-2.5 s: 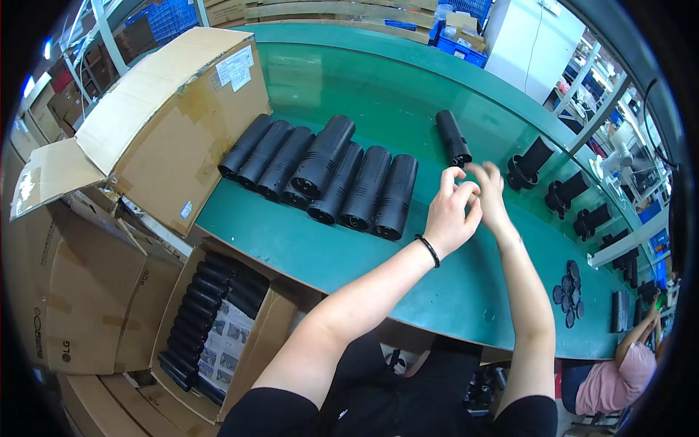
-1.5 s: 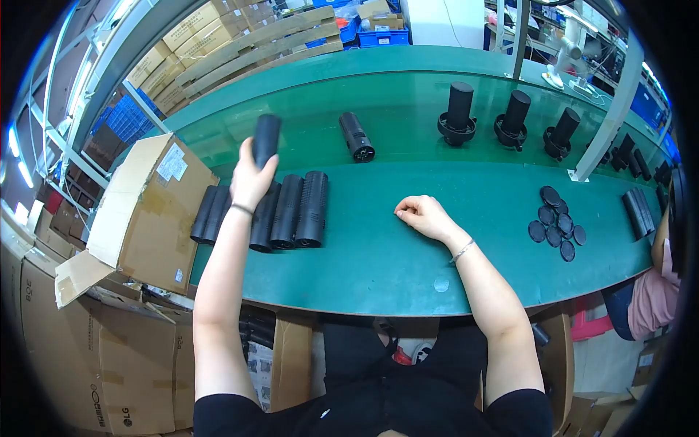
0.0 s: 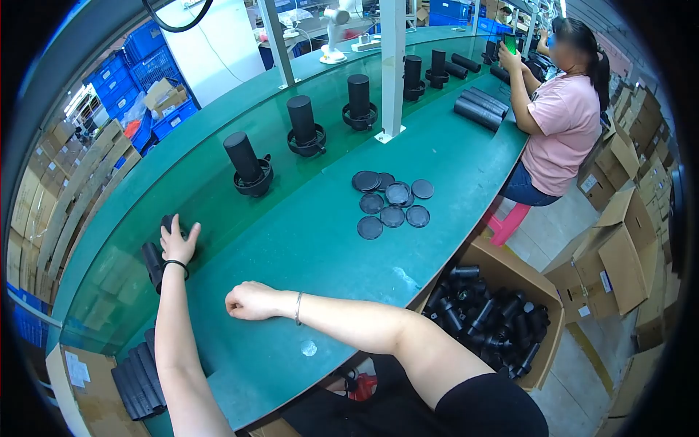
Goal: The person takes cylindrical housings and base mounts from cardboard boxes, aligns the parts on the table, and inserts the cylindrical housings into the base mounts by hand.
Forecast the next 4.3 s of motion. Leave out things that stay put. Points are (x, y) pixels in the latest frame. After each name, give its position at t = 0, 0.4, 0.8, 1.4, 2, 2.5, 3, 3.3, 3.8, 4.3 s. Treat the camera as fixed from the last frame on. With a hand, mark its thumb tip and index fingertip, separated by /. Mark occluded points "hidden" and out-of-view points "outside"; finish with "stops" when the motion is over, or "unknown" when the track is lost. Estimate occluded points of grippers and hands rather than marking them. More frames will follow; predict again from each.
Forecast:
black cylindrical housing: (174, 229) (154, 256) (153, 253) (159, 256) stops
black cylindrical housing: (183, 349) (183, 349) (183, 349) (198, 343) (224, 311) (136, 274) (152, 259) (163, 244) stops
black cylindrical housing: (163, 359) (163, 359) (163, 359) (163, 359) (163, 359) (163, 359) (163, 359) (163, 359) (171, 335) (189, 311)
left hand: (196, 228)/(175, 216) (170, 270)/(165, 258) (170, 270)/(155, 255) (197, 335)/(180, 294) (237, 348)/(204, 311) (146, 295)/(130, 291) (159, 273)/(135, 271) (157, 331)/(135, 320) (158, 337)/(162, 323) (162, 315)/(184, 295)
right hand: (235, 311)/(235, 312) (234, 313)/(235, 313) (235, 313)/(235, 313) (226, 312)/(221, 298) (212, 289)/(216, 280) (225, 304)/(230, 301) (230, 300)/(231, 300) (228, 300)/(229, 301) (225, 308)/(224, 302) (213, 348)/(196, 296)

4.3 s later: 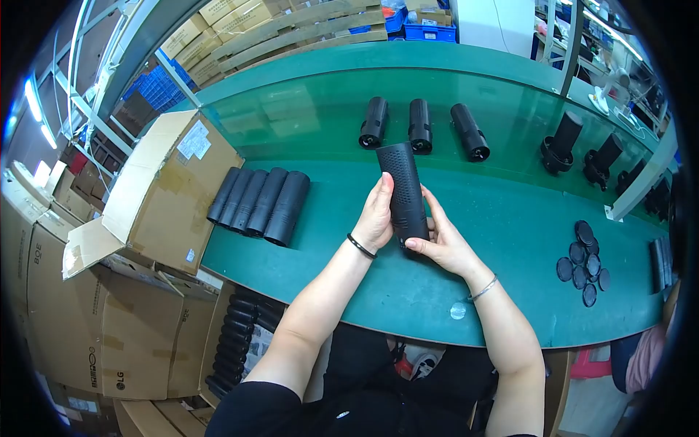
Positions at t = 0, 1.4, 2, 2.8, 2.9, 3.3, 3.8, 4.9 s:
black cylindrical housing: (403, 193) (344, 120) (404, 137) stops
black base mount with ring: hidden hidden hidden hidden hidden (484, 422) (514, 401) (481, 191)
left hand: (380, 173)/(410, 177) (350, 130)/(333, 111) (480, 210)/(487, 182) (517, 405)/(518, 404) (515, 401)/(516, 399) (503, 395)/(503, 394) (519, 423)/(536, 396) (495, 207)/(473, 172)
right hand: (405, 243)/(423, 188) (421, 231)/(417, 222) (444, 219)/(446, 221) outside (478, 431)/(491, 433) (495, 433)/(500, 432) (524, 420)/(524, 407) outside

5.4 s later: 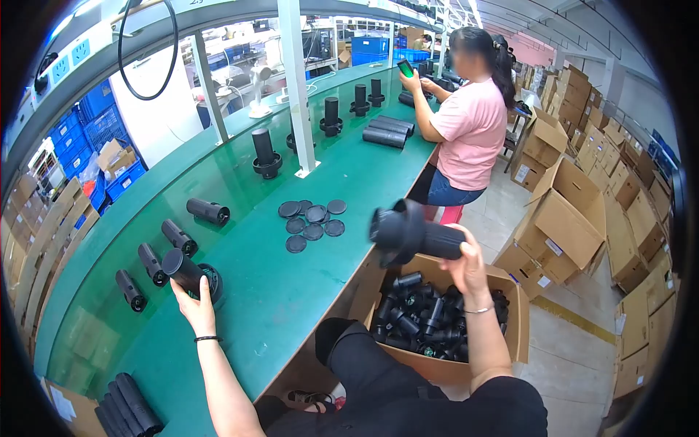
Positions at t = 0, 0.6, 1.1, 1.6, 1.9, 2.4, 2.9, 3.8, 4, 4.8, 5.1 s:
black base mount with ring: (415, 235) (225, 248) (222, 250) (232, 238) stops
left hand: (202, 278)/(170, 275) (202, 279)/(170, 275) (193, 276)/(157, 274) (181, 280)/(161, 278) (163, 294)/(150, 291) (278, 291)/(274, 274) (407, 300)/(411, 292) (394, 300)/(396, 288) (392, 302)/(394, 289) (390, 304)/(391, 290) (387, 306)/(390, 292)
right hand: (464, 242)/(450, 225) (224, 249)/(214, 218) (208, 231)/(209, 217) (213, 227)/(211, 206) (242, 221)/(241, 203) (434, 319)/(434, 320) (429, 353)/(429, 350) (421, 339)/(422, 329) (428, 327)/(429, 325) (429, 328)/(437, 321) (435, 330)/(435, 326)

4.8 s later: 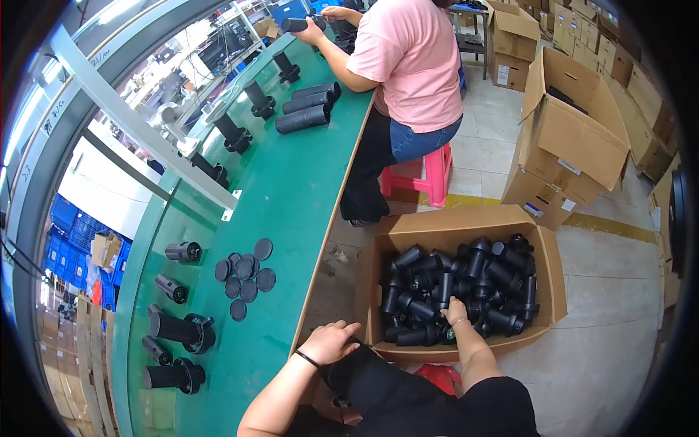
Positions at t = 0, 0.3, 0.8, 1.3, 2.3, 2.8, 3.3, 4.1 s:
black base mount with ring: hidden hidden (427, 312) (358, 341) (350, 334) (353, 354) (333, 427) (221, 433)
black base mount with ring: hidden hidden hidden hidden (507, 320) (508, 323) (417, 319) (225, 378)
left hand: (357, 344)/(358, 325) (357, 345)/(358, 325) (365, 345)/(368, 324) (351, 326)/(349, 303) (344, 322)/(348, 317) (349, 342)/(349, 329) outside/(335, 366) outside/(211, 414)
right hand: (442, 313)/(451, 301) (450, 312)/(449, 307) (433, 312)/(437, 302) (384, 365)/(374, 351) (510, 325)/(512, 313) (511, 319)/(519, 301) (436, 319)/(426, 286) (231, 378)/(219, 361)

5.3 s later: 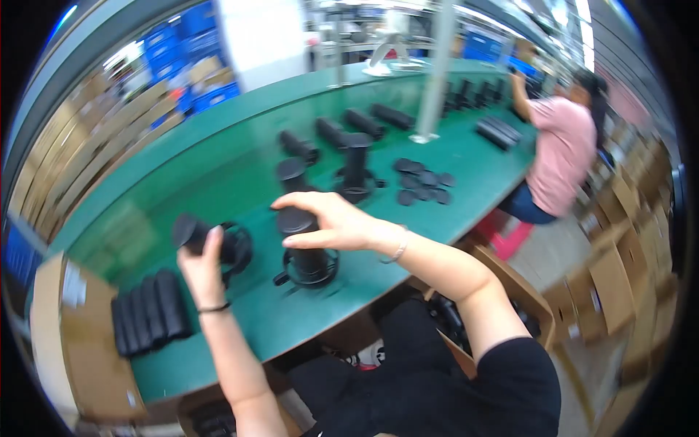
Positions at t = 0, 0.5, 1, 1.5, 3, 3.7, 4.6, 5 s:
black base mount with ring: (214, 243) (204, 249) (216, 247) (216, 249) (268, 238) (243, 241) (185, 190) (203, 180)
black base mount with ring: (305, 249) (230, 174) (230, 166) (219, 175) (246, 159) stops
left hand: (216, 230)/(203, 225) (194, 234)/(183, 236) (204, 234)/(192, 234) (211, 235)/(197, 234) (251, 256)/(223, 222) (227, 244)/(200, 225) (195, 166)/(162, 171) (302, 183)/(286, 164)
right hand: (289, 244)/(280, 205) (204, 170)/(212, 142) (205, 159)/(215, 138) (201, 173)/(199, 152) (252, 260)/(242, 232) (251, 265)/(239, 237) (253, 258)/(252, 256) (253, 259)/(256, 253)

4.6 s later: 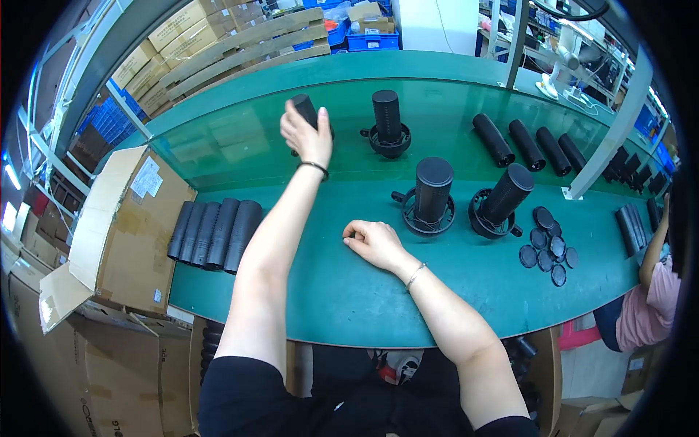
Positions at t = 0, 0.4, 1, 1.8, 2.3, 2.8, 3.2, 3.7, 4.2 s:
black base mount with ring: (430, 197) (431, 196) (253, 139) (277, 147) stops
black base mount with ring: (309, 126) (332, 124) stops
left hand: (327, 112)/(287, 104) (444, 198)/(433, 160) (257, 126)/(239, 130) (448, 173)/(452, 160) outside outside outside (353, 337)/(355, 343) (285, 402)/(291, 404)

